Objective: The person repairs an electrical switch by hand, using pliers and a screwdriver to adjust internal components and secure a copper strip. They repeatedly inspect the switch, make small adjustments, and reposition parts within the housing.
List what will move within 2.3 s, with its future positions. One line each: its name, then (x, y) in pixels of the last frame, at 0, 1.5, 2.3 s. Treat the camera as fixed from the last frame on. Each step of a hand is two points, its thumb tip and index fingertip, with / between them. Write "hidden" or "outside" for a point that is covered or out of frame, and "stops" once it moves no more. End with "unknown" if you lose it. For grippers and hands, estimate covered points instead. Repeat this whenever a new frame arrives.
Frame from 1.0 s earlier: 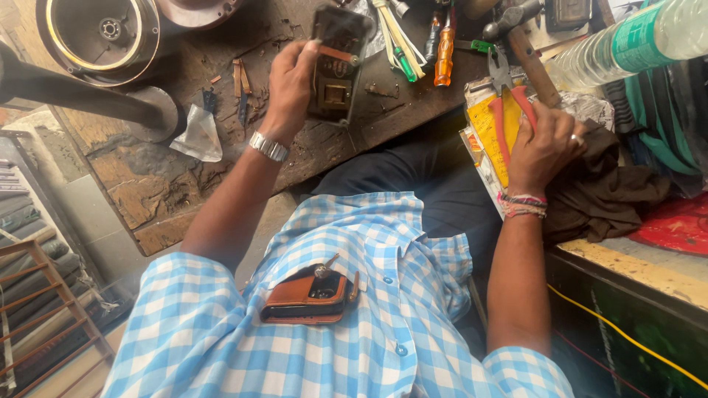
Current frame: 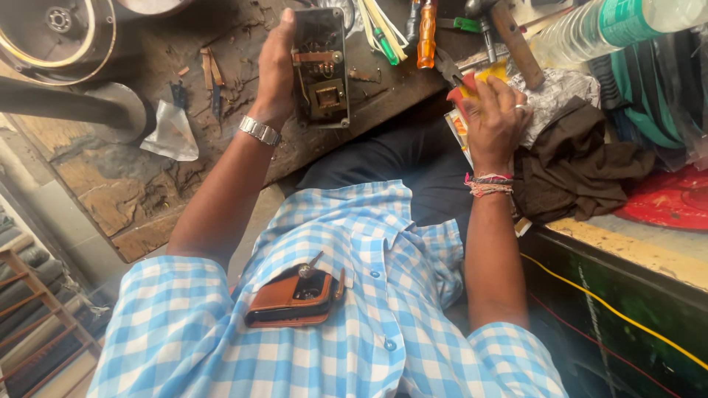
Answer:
black electrical switch housing: (321, 69) (332, 72) (336, 67)
red-handled pliers: (465, 84) (462, 57) (462, 57)
left hand: (285, 19)/(311, 23) (304, 13)/(286, 6) (308, 15)/(305, 12)
right hand: (463, 99)/(477, 80) (376, 71)/(368, 50) (370, 71)/(366, 49)

